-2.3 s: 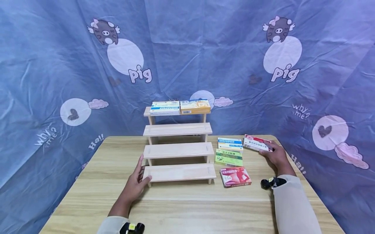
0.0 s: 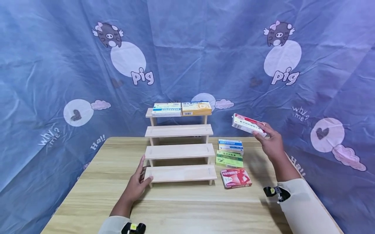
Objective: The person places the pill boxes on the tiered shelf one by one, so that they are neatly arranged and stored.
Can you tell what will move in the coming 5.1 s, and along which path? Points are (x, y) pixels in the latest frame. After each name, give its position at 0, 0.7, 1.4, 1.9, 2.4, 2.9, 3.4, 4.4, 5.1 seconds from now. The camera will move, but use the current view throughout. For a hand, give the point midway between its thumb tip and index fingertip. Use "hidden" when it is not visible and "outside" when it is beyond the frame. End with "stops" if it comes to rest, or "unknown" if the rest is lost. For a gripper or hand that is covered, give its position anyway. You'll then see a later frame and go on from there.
white and red pill box: (249, 125) (234, 127) (215, 132) (201, 131) (189, 132) (177, 131) (169, 132) (165, 130) (164, 130)
right hand: (263, 128) (248, 130) (229, 134) (215, 134) (201, 134) (188, 133) (180, 133) (173, 132) (175, 129)

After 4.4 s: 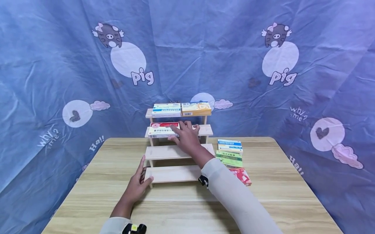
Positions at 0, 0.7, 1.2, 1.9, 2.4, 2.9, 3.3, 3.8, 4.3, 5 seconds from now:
right hand: (173, 132) (175, 129) (177, 131) (190, 135) (202, 143) (212, 147) (224, 149) (229, 158) (233, 164) (242, 171)

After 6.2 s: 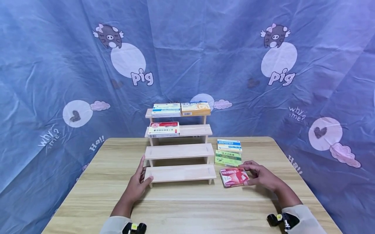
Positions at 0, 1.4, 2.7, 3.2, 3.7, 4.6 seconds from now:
red and pink pill box: (235, 177) (237, 179) (238, 175) (237, 175) (239, 172) (243, 159)
right hand: (247, 177) (248, 184) (250, 183) (251, 182) (253, 180) (255, 169)

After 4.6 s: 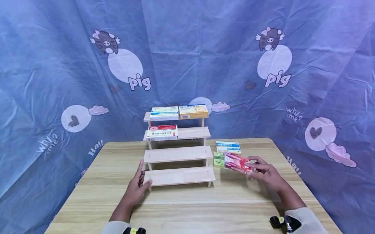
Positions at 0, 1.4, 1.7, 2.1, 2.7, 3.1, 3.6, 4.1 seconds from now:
red and pink pill box: (238, 164) (244, 147) (242, 145) (245, 138) (236, 129) (229, 128) (218, 130) (207, 133)
right hand: (253, 170) (257, 156) (257, 154) (257, 147) (250, 138) (244, 136) (234, 137) (223, 137)

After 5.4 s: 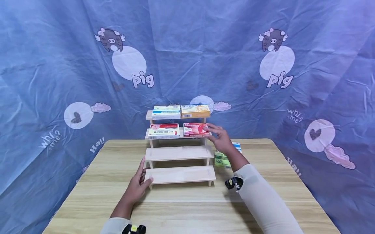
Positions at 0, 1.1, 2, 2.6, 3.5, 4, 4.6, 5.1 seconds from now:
right hand: (210, 132) (210, 131) (214, 133) (222, 137) (231, 152) (234, 156) (238, 157) (243, 159)

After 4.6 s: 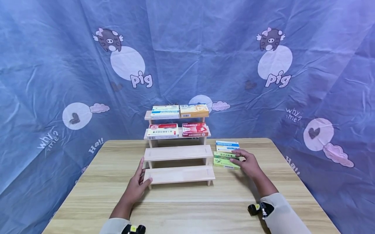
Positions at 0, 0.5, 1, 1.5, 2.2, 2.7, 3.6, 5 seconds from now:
green pill box: (227, 161) (227, 161) (227, 161) (227, 161) (228, 160) (227, 160) (227, 160) (231, 149)
right hand: (237, 156) (242, 159) (242, 160) (241, 162) (240, 164) (240, 165) (240, 165) (245, 156)

